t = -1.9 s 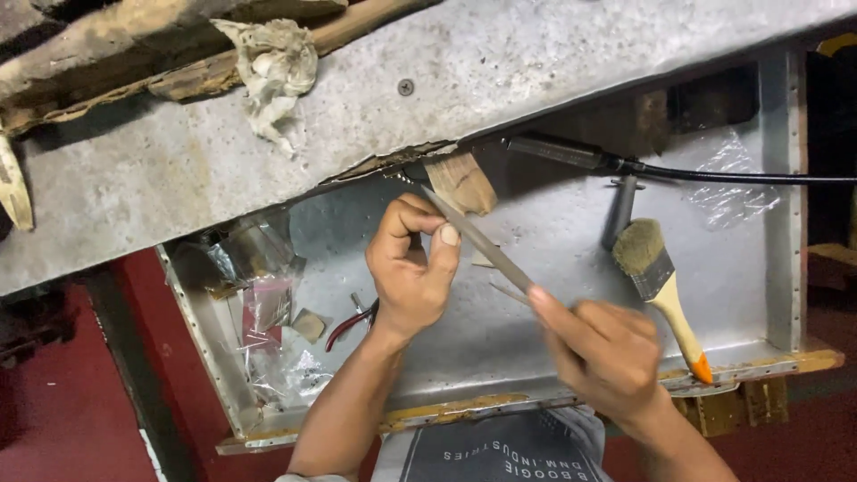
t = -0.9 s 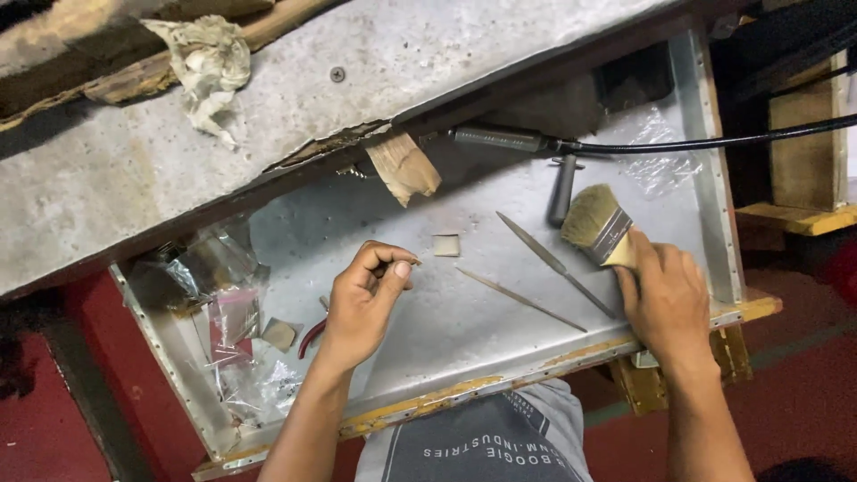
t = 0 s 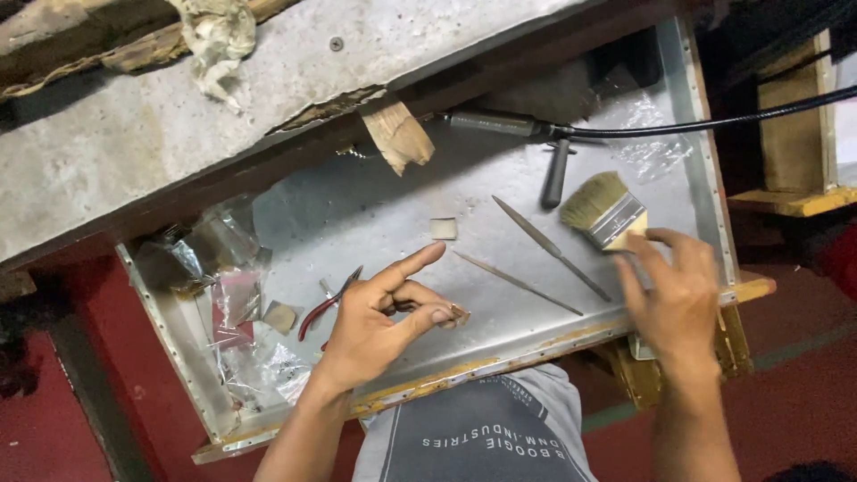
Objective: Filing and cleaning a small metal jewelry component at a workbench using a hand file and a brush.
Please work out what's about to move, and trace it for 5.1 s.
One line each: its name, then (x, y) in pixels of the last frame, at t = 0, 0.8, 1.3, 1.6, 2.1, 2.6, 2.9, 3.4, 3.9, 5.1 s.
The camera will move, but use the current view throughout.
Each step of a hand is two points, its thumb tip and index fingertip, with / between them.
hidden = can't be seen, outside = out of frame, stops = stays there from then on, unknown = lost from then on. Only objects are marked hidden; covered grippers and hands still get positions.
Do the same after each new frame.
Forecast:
thin needle file: (517, 283) (517, 283) (517, 283) (517, 283) (517, 283) (517, 283) (517, 283) (517, 283) (517, 283) (501, 254)
paintbrush with orange-tipped handle: (628, 232) (641, 242) (641, 242) (641, 242) (625, 257) (519, 318) (620, 274) (621, 249) stops
small gold jewelry piece: (457, 316) (841, 345) hidden hidden hidden hidden hidden hidden hidden (422, 233)
left hand: (448, 311)/(439, 244) (423, 295)/(422, 252) (398, 284)/(390, 248) (394, 278)/(385, 245) (391, 282)/(391, 248) (451, 302)/(457, 245) (469, 313)/(481, 281) (446, 301)/(451, 273) (427, 298)/(433, 272) (410, 245)/(420, 239)
right hand: (618, 258)/(629, 238) (843, 358)/(846, 353) (644, 323)/(655, 324) (723, 333)/(733, 328) (612, 271)/(642, 249) (534, 318)/(518, 309) (627, 295)/(623, 273) (811, 325)/(817, 317) (651, 337)/(664, 331) (517, 263)/(527, 263)

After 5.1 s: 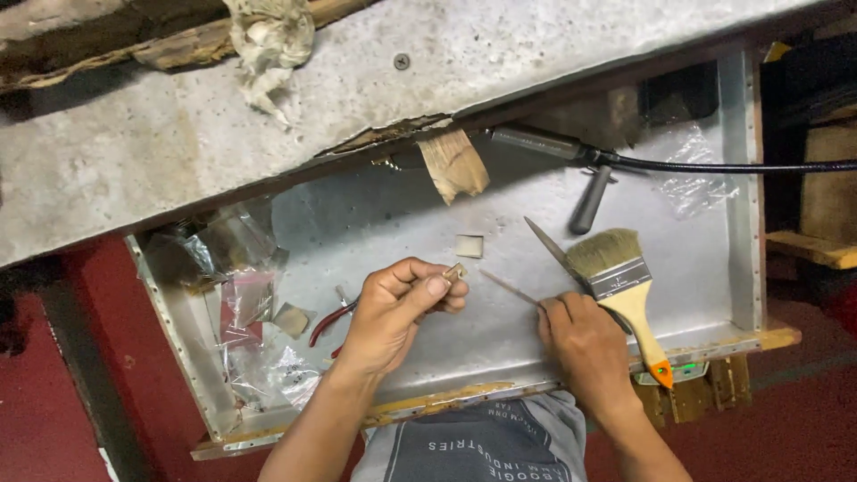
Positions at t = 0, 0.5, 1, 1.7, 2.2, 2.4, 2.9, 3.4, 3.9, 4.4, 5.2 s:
thin needle file: (522, 295) (526, 321) (531, 326) (528, 322) (529, 297) (497, 265) (501, 268) (473, 250) (478, 252) (501, 266) (482, 260)
small gold jewelry piece: (454, 273) (453, 255) (457, 261) (455, 240) (455, 236) (459, 235) stops
left hand: (442, 284)/(451, 279) (446, 270)/(448, 258) (454, 278)/(449, 263) (446, 254)/(452, 251) (447, 251)/(447, 241) (452, 247)/(450, 240) stops
right hand: (540, 308)/(550, 309) (542, 339)/(553, 338) (588, 314)/(593, 309) (549, 345)/(557, 335) (555, 338)/(548, 319) (530, 310)/(525, 293) (537, 310)/(528, 293) (517, 303)/(505, 282) (517, 308)/(509, 284) (542, 307)/(531, 289) (535, 311)/(523, 298)

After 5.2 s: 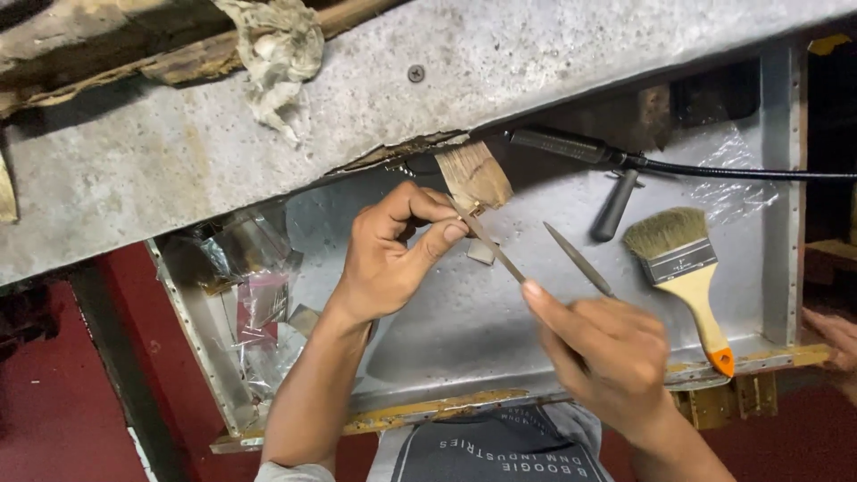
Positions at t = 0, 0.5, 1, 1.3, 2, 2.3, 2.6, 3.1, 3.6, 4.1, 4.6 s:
thin needle file: (490, 244) (492, 263) (515, 243) (509, 242) (478, 236) (475, 232) (475, 231) (490, 241) (490, 246) (494, 249) (506, 251)
right hand: (548, 302)/(537, 291) (534, 334)/(531, 304) (576, 277)/(548, 272) (568, 286)/(548, 275) (524, 294)/(517, 269) (522, 290)/(515, 267) (527, 293)/(519, 275) (524, 298)/(522, 276) (525, 302)/(523, 278) (526, 305)/(526, 280) (542, 302)/(538, 280)

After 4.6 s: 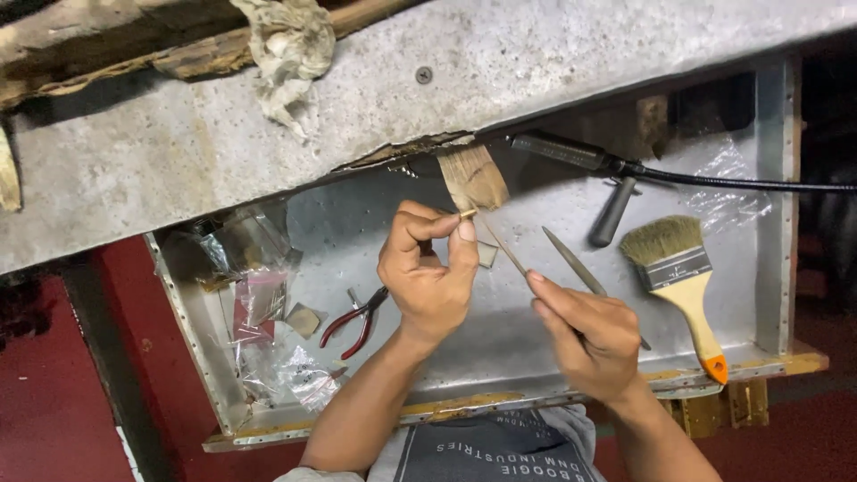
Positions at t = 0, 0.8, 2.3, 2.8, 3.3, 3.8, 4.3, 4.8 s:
thin needle file: (506, 250) (468, 216) (469, 220) (486, 196) (487, 230) (482, 237) (480, 235) (483, 222)
small gold jewelry piece: (467, 213) (458, 216) (463, 217) (492, 272) (466, 222) (466, 222) (464, 223) (459, 216)
left hand: (465, 224)/(454, 228) (460, 224)/(453, 230) (458, 221)/(450, 227) (491, 283)/(484, 277) (450, 217)/(441, 242) (447, 221)/(441, 243) (446, 217)/(454, 231) (458, 224)/(453, 213)
right hand: (541, 302)/(537, 280) (516, 277)/(494, 257) (521, 283)/(509, 261) (503, 267)/(493, 272) (531, 279)/(511, 266) (527, 295)/(514, 283) (524, 292)/(504, 280) (525, 266)/(500, 252)

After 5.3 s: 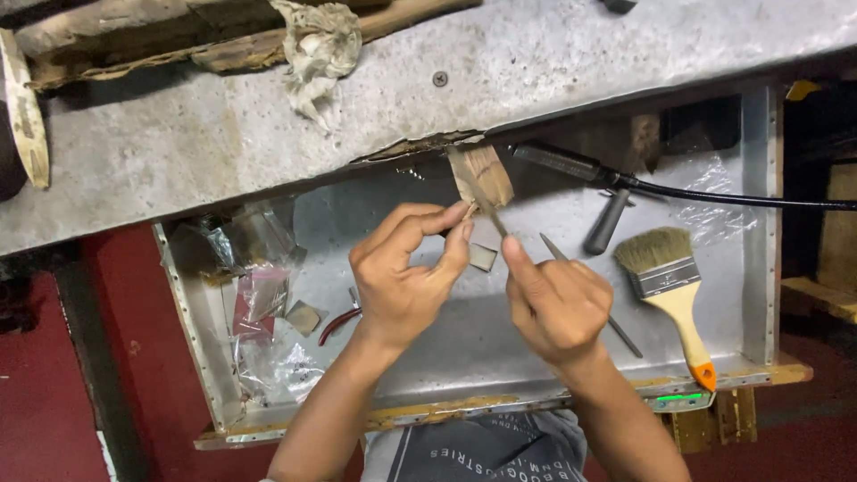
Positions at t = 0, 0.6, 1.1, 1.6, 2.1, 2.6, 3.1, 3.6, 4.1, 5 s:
thin needle file: (490, 213) (507, 206) (485, 237) (494, 242) (475, 215) (480, 227) (462, 269) (492, 237) (501, 254) (494, 248)
small gold jewelry piece: (470, 212) (488, 254) (471, 217) (472, 216) (469, 217) (466, 213) (487, 308) (496, 291) (470, 219) (469, 219)
left hand: (462, 220)/(463, 209) (473, 257)/(479, 250) (461, 218)/(457, 213) (462, 220)/(460, 215) (469, 214)/(466, 216) (459, 212)/(459, 212) (484, 299)/(485, 275) (491, 298)/(488, 296) (459, 228)/(449, 230) (460, 222)/(452, 235)
right hand: (527, 255)/(505, 236) (518, 263)/(517, 249) (508, 290)/(506, 264) (533, 301)/(530, 273) (526, 280)/(505, 255) (514, 283)/(505, 263) (494, 302)/(490, 275) (508, 292)/(506, 284) (528, 308)/(530, 282) (528, 292)/(513, 277)

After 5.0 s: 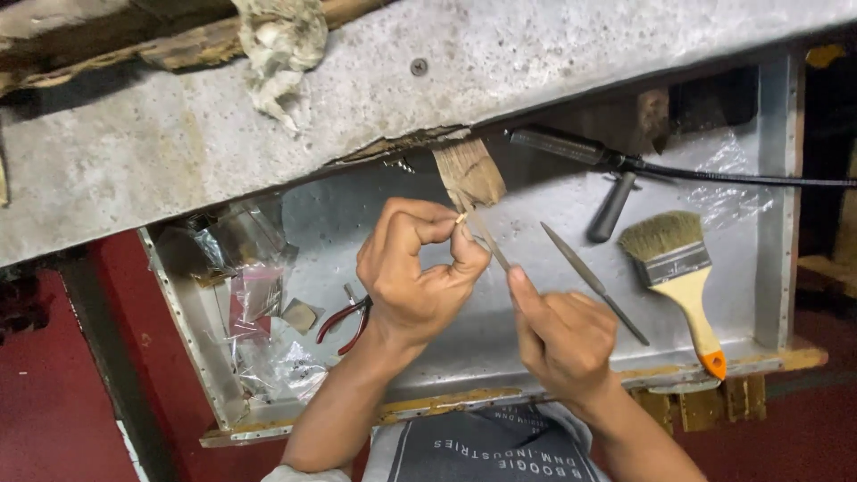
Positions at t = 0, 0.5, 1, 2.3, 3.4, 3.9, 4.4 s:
thin needle file: (491, 245) (495, 243) (497, 263) (499, 251) (523, 192) (495, 246) (486, 227)
small gold jewelry piece: (461, 218) (461, 215) (468, 213) (466, 212) (499, 277) (459, 220) (462, 217)
left hand: (451, 221)/(443, 236) (452, 218)/(451, 232) (454, 226)/(451, 230) (454, 224)/(449, 222) (502, 295)/(493, 295) (456, 236)/(445, 240) (458, 228)/(452, 237)
right hand: (529, 290)/(512, 276) (530, 287)/(514, 268) (523, 309)/(522, 287) (540, 291)/(528, 288) (519, 270)/(507, 269) (522, 297)/(523, 276) (534, 273)/(515, 265)

